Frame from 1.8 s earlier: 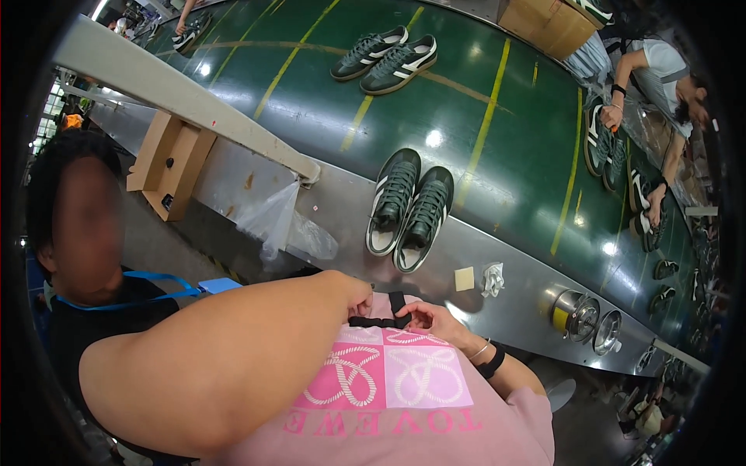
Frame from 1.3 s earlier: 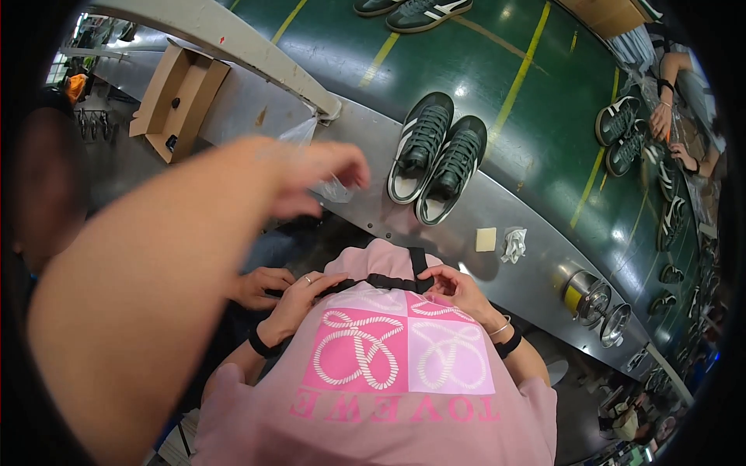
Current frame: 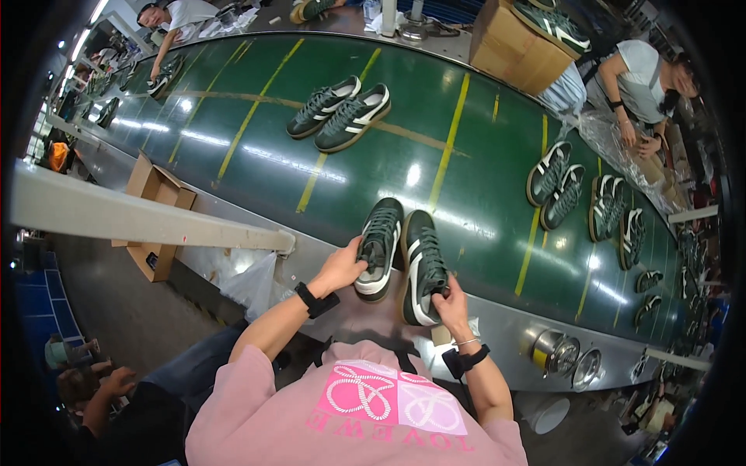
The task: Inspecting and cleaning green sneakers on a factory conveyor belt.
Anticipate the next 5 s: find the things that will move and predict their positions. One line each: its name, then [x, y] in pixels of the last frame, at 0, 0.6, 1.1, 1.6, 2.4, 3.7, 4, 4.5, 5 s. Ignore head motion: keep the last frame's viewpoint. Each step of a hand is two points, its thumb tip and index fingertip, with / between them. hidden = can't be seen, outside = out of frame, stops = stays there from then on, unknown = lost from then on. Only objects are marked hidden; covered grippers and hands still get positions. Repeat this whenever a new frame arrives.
green sneaker with white stripes: [378, 247] [420, 93] [420, 93] [414, 101] [408, 112] stops
green sneaker with white stripes: [423, 267] [454, 136] stops
green sneaker with white stripes: [323, 106] [323, 106] [314, 115] [313, 112] [405, 195] [427, 290] [421, 292] [422, 294] [423, 304]
green sneaker with white stripes: [353, 118] [353, 118] [356, 116] [357, 111] [404, 242] [388, 308] [383, 308] [383, 306] [376, 326]
left hand: [363, 263]/[359, 235] [389, 126]/[382, 96] [360, 128]/[355, 111] [357, 124]/[350, 111] [391, 260]/[403, 252] [400, 335]/[408, 307] [399, 323]/[408, 304] [410, 323]/[408, 317] [407, 330]/[398, 321]
right hand: [435, 296]/[444, 270] [464, 204]/[461, 200] [434, 223]/[431, 215] [404, 144]/[398, 134] [481, 308]/[479, 301] [434, 296]/[443, 282] [433, 296]/[433, 286] [439, 300]/[433, 280] [444, 309]/[443, 298]

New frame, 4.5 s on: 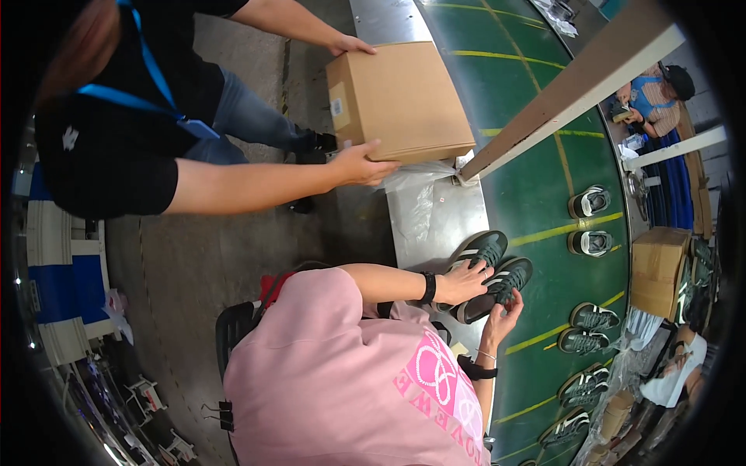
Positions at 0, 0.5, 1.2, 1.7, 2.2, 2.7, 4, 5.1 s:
green sneaker with white stripes: [497, 289] [493, 294] [498, 293] [496, 295] [498, 301] [478, 290] [538, 326] [527, 358]
green sneaker with white stripes: [473, 263] [464, 267] [470, 271] [472, 267] [482, 285] stops
crumpled white cleaning cloth: [464, 365] [464, 365] [464, 365] [464, 365] [467, 374] [458, 377] [482, 443] hidden
left hand: [471, 293]/[473, 289] [479, 293]/[483, 282] [439, 324]/[456, 304] [426, 309]/[434, 297] [508, 280]/[500, 278] [519, 285]/[516, 263] [561, 313]/[573, 291] [532, 363]/[554, 355]
right hand: [499, 305]/[513, 290] [494, 313]/[502, 307] [462, 315]/[475, 309] [443, 317]/[467, 307] [458, 362]/[473, 363] [458, 383]/[467, 380] [482, 447]/[489, 446] [451, 335]/[455, 334]

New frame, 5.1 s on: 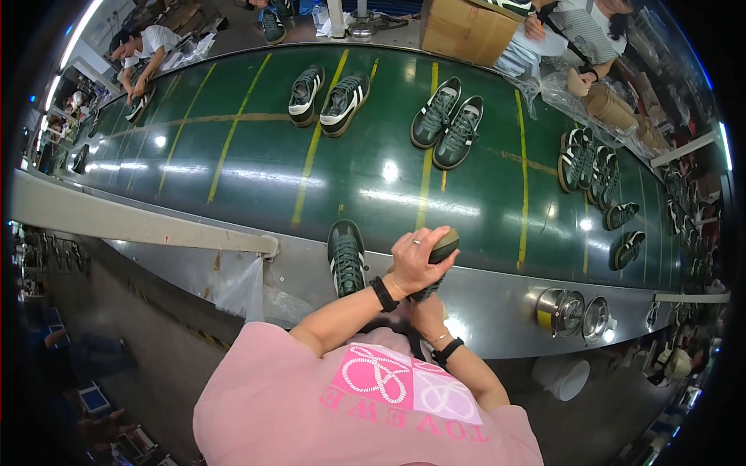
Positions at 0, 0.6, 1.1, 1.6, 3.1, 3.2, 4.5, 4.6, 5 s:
green sneaker with white stripes: [431, 263] [418, 245] [388, 281] [388, 281] [388, 281] [388, 281] [414, 279] [415, 279] [465, 237]
green sneaker with white stripes: [347, 261] [347, 261] [347, 261] [353, 277] [443, 240] [442, 240] [379, 278] [381, 276] [442, 233]
crumpled white cleaning cloth: hidden [422, 303] [453, 288] [433, 286] hidden hidden [477, 310] stops
left hand: [452, 249]/[445, 226] [424, 216]/[409, 196] [374, 233]/[374, 220] [356, 227]/[347, 224] [462, 216]/[449, 188] [461, 215]/[447, 187] [387, 227]/[381, 225] [393, 225]/[386, 225] [388, 184]/[385, 187]
right hand: [410, 302]/[410, 297] [432, 310]/[426, 300] [454, 296]/[456, 287] [436, 294]/[437, 284] [416, 300]/[414, 294] [416, 300]/[415, 294] [394, 337]/[390, 320] [391, 337]/[393, 322] [454, 264]/[460, 256]

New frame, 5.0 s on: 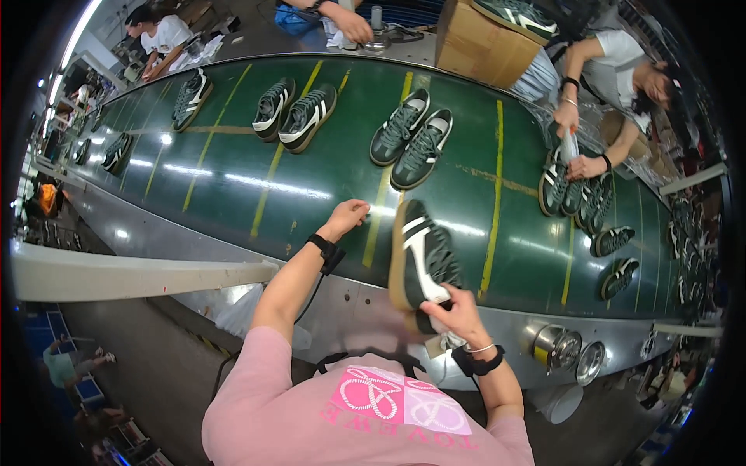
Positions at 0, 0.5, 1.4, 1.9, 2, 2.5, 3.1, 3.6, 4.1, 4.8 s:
green sneaker with white stripes: [443, 268] [487, 150] stops
green sneaker with white stripes: [417, 263] [469, 132] stops
green sneaker with white stripes: [552, 184] [552, 184] [552, 184] [545, 176] [542, 176] [526, 176] [506, 229] [425, 321] [412, 314] [463, 318]
green sneaker with white stripes: [572, 191] [572, 191] [572, 191] [574, 179] [571, 180] [555, 189] [532, 208] [398, 311] [396, 340] [396, 340]
crumpled white cleaning cloth: [452, 341] [452, 341] [452, 341] [452, 341] [452, 341] [452, 341] [452, 341] [452, 341] [471, 335] [465, 327]
left hand: [366, 206]/[365, 208] [382, 212]/[380, 212] [378, 229]/[373, 216] [372, 232]/[367, 219] [372, 232]/[368, 219] [368, 227]/[366, 213] [372, 219]/[370, 208] [393, 238]/[391, 236] [435, 259]/[426, 246] [475, 275]/[466, 256]
right hand: [420, 304]/[430, 293] [464, 179]/[464, 170] [444, 249]/[444, 248] [538, 166]/[559, 156] [537, 168]/[558, 161] [521, 180]/[534, 165] [500, 243]/[506, 229] [401, 342]/[402, 338] [476, 363]/[477, 358] [475, 340]/[476, 330]

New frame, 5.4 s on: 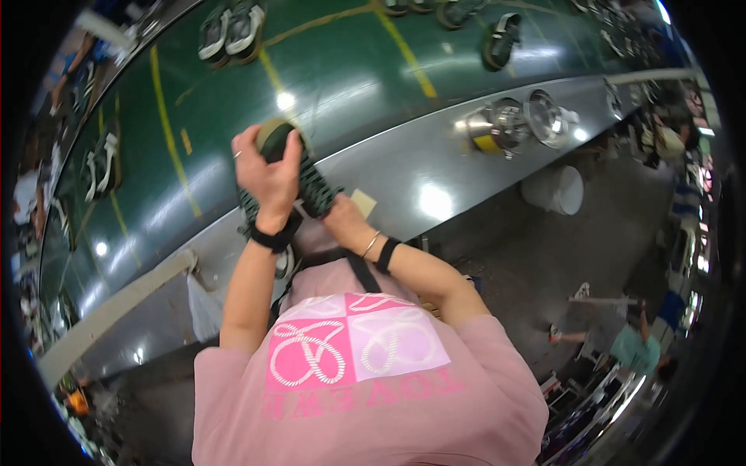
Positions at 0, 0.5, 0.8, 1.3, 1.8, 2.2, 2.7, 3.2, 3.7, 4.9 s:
green sneaker with white stripes: [300, 169] [335, 197] [346, 200] [355, 196] [341, 182] [320, 194] [330, 198] stops
green sneaker with white stripes: [268, 242] [268, 242] [268, 242] [268, 242] [268, 242] [268, 242] [273, 210] [271, 203] [258, 127] [286, 117]
crumpled white cleaning cloth: hidden hidden hidden hidden [353, 195] [455, 142] [535, 117] [529, 113] [538, 111] hidden
left hand: [294, 132]/[265, 126] [278, 138]/[252, 132] [279, 131]/[253, 127] [275, 127]/[250, 124] [260, 111]/[238, 111] [271, 140]/[265, 129] [248, 160]/[247, 164] [228, 150]/[228, 145] [210, 90]/[197, 90] [312, 86]/[272, 70]
right hand: [329, 222]/[328, 219] [305, 219]/[306, 216] [300, 215]/[302, 210] [308, 214]/[307, 211] [326, 215]/[326, 212] [469, 158]/[462, 142] [551, 119]/[549, 109] [541, 118]/[535, 110] [546, 115]/[541, 104] [335, 195]/[329, 192]

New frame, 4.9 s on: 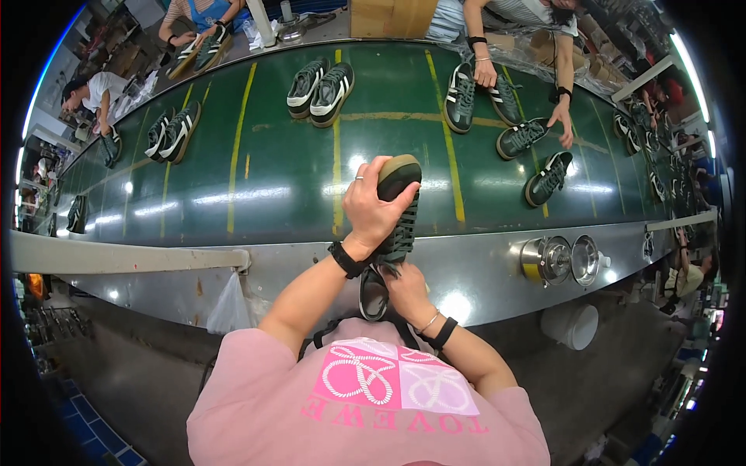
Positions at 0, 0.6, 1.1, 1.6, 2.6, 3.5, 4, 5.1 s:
green sneaker with white stripes: [332, 93] [332, 93] [332, 93] [332, 93] [332, 93] [332, 93] [317, 99] [315, 245]
green sneaker with white stripes: [307, 87] [307, 87] [307, 87] [307, 87] [307, 87] [307, 87] [288, 97] [284, 247]
green sneaker with white stripes: [373, 291] [373, 291] [373, 291] [392, 262] [394, 248] [391, 255] stops
green sneaker with white stripes: [397, 212] [414, 212] [344, 239] [351, 259] [358, 248] [357, 259] [357, 259] [359, 252]
left hand: [414, 185]/[391, 159] [427, 183]/[405, 158] [330, 183]/[327, 180] [346, 288]/[335, 249] [354, 245]/[337, 231] [301, 150]/[301, 122] [301, 136]/[300, 119] [360, 315]/[364, 295]
right hand: [386, 273]/[383, 268] [388, 268]/[385, 262] [444, 277]/[444, 263] [390, 292]/[411, 259] [405, 241]/[412, 233] [411, 272]/[408, 266] [422, 258]/[416, 257] [455, 275]/[453, 265]

